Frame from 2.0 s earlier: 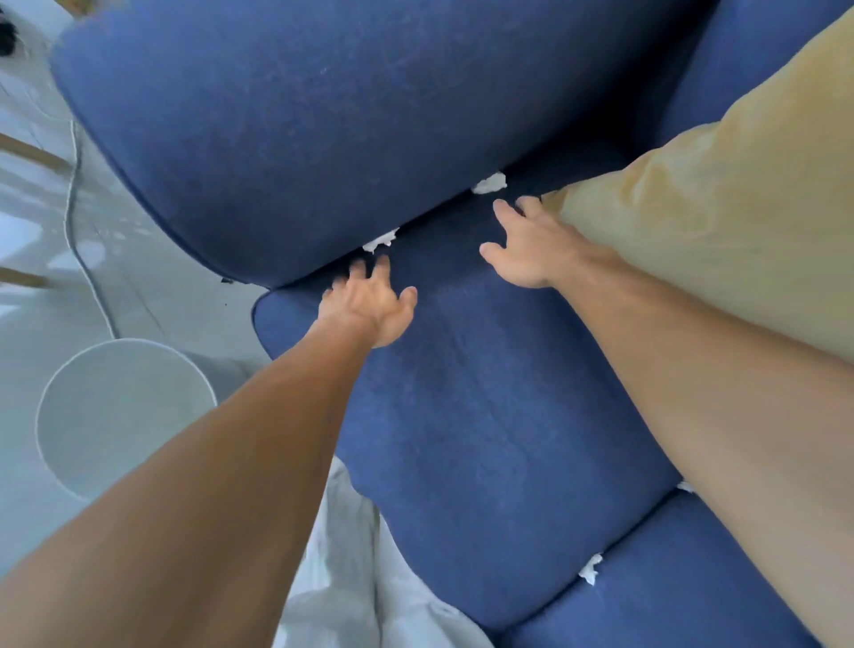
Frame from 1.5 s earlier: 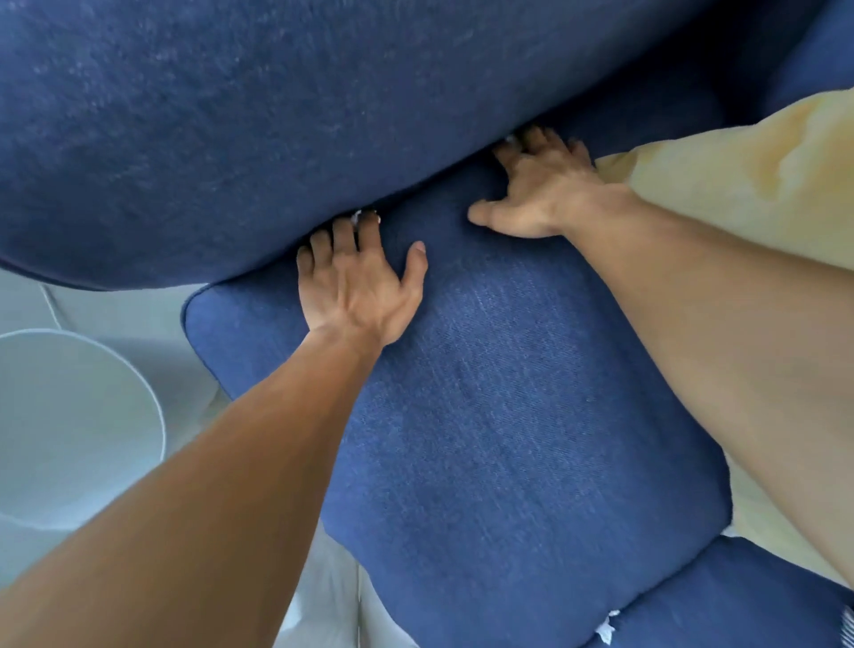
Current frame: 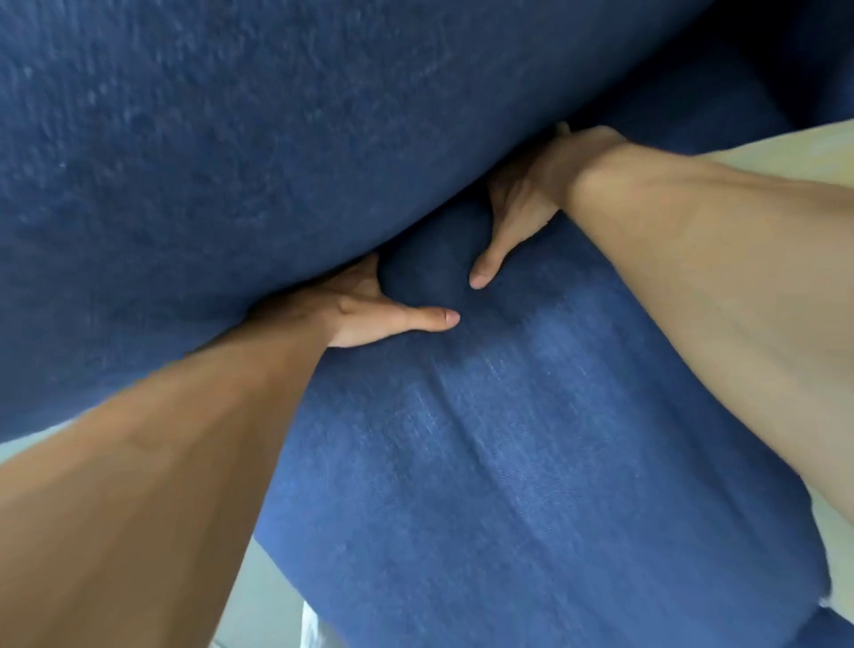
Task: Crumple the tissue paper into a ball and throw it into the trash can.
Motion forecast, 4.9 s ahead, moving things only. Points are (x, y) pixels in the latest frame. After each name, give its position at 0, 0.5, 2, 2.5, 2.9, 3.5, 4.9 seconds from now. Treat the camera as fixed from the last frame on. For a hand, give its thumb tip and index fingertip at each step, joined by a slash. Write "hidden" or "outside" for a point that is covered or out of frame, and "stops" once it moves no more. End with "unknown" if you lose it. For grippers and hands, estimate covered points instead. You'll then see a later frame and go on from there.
white tissue scrap: hidden (518, 205) hidden hidden hidden outside hidden
left hand: (461, 324)/(398, 244) (387, 306)/(357, 292) unknown
right hand: (460, 285)/(483, 191) (498, 234)/(499, 192) unknown

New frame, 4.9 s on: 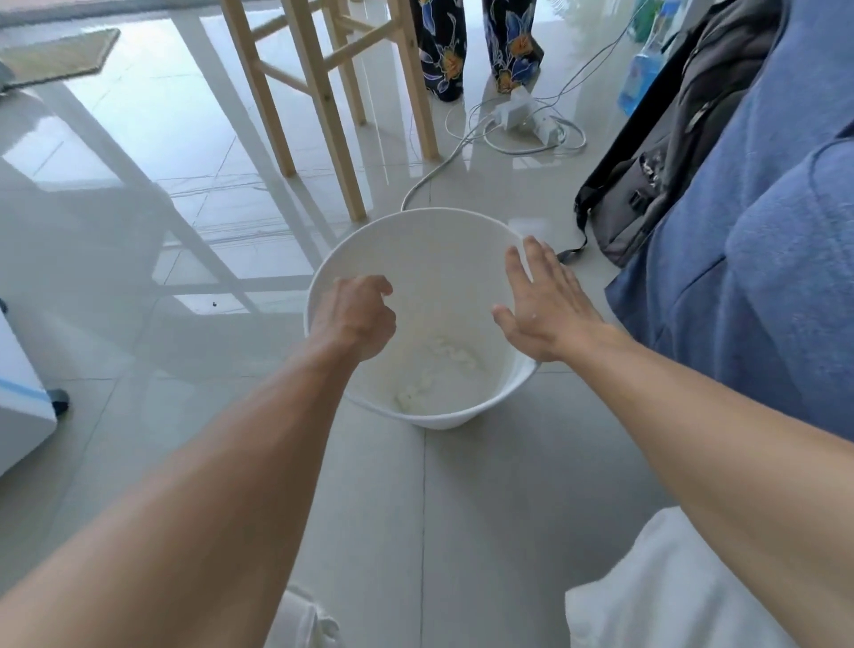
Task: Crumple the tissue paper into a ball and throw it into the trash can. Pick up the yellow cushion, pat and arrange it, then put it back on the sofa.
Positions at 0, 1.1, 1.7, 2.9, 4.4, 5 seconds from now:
left hand: (378, 306)/(388, 282) (415, 233)/(381, 205) outside unknown
right hand: (495, 301)/(514, 241) (502, 230)/(518, 179) outside unknown

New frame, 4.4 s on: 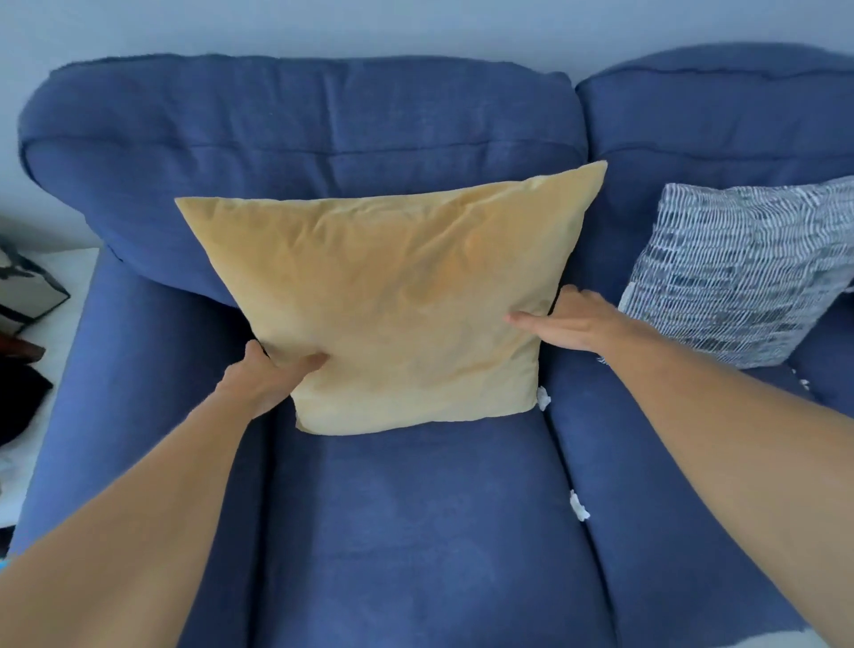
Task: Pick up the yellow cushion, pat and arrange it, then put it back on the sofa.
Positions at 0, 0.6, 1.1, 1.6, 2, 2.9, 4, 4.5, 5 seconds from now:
yellow cushion: (407, 307) (414, 299) (416, 378) (422, 533) (421, 534) (413, 456) stops
white tissue scrap: hidden hidden hidden (434, 341) (434, 341) (434, 341) hidden hidden (434, 363)
left hand: (324, 351)/(264, 347) (348, 340)/(312, 333) (345, 380)/(310, 392) (342, 506)/(302, 529) (341, 486)/(292, 470) (386, 361)/(367, 345) (395, 390)/(375, 348) (395, 389)/(380, 348) (373, 373)/(378, 364)
right hand: (506, 313)/(560, 292) (463, 326)/(495, 306) (499, 359)/(529, 340) (483, 479)/(516, 457) (495, 454)/(527, 441) (428, 356)/(431, 325) (427, 384)/(424, 346) (423, 388)/(423, 360) (442, 355)/(435, 358)

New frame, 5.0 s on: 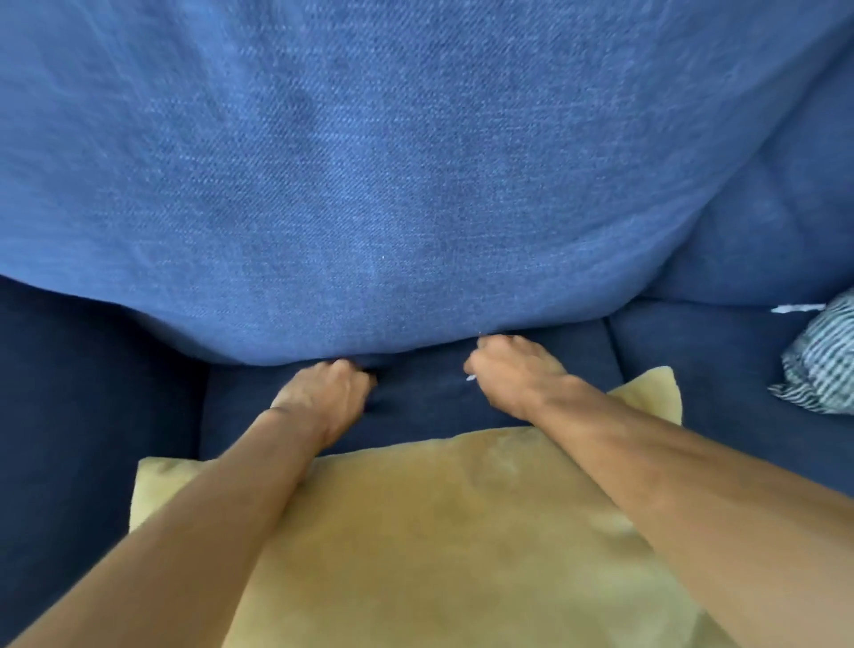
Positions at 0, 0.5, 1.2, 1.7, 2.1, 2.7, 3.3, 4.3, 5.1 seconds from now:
white tissue scrap: (471, 378) (541, 330) hidden hidden hidden hidden hidden outside hidden
left hand: (360, 397)/(371, 375) (287, 352)/(326, 346) unknown
right hand: (489, 368)/(473, 368) (596, 345)/(548, 340) unknown

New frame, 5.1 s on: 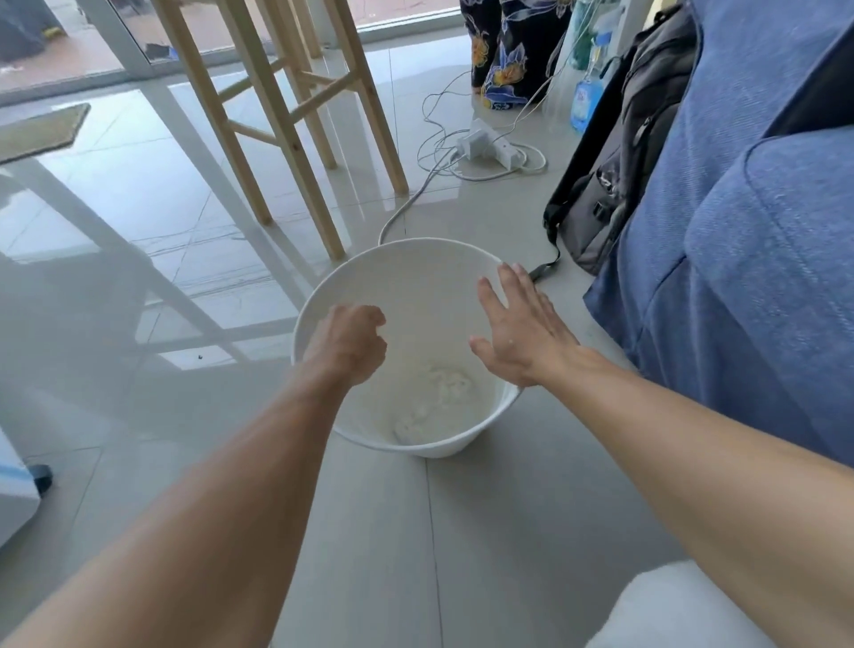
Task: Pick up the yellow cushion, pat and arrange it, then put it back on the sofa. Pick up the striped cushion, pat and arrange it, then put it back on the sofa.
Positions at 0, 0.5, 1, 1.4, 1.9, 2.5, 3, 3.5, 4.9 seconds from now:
left hand: (372, 336)/(380, 315) (426, 373)/(410, 343) (389, 258)/(355, 221) (330, 196)/(288, 145) unknown
right hand: (473, 331)/(483, 273) (481, 329)/(490, 276) (488, 240)/(503, 181) (467, 152)/(488, 90) unknown

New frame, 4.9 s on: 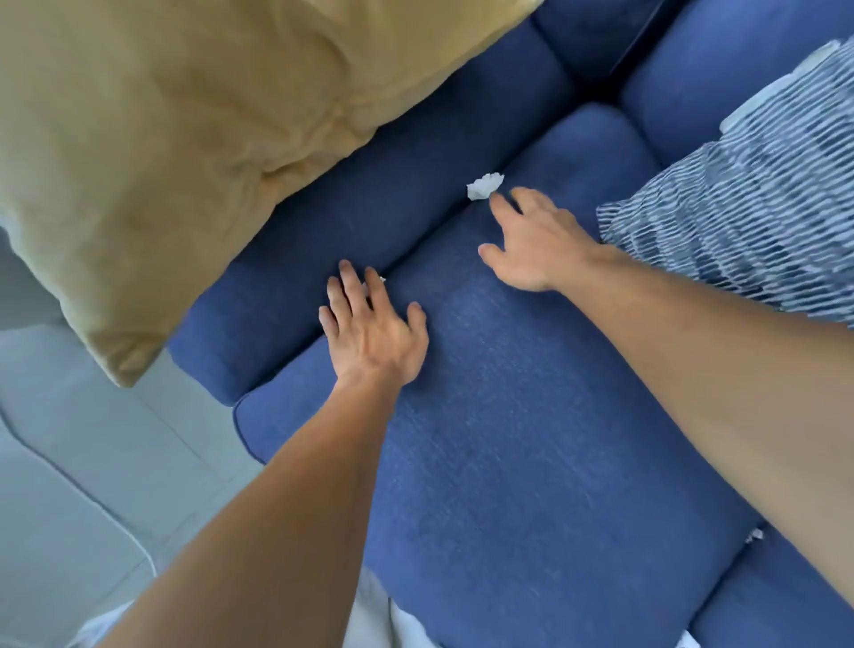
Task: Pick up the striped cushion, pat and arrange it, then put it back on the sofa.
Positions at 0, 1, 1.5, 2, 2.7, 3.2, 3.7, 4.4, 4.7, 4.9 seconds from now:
white tissue scrap: (382, 278) (383, 293) hidden hidden (375, 300) (358, 48) hidden hidden hidden hidden
white tissue scrap: (484, 186) (469, 215) hidden hidden (483, 220) outside hidden hidden hidden hidden
left hand: (410, 301)/(363, 265) (425, 311)/(380, 291) (453, 312)/(394, 288) (451, 294)/(415, 279) (378, 292)/(386, 294) (307, 1)/outside unknown
right hand: (484, 242)/(496, 191) (455, 248)/(477, 209) unknown

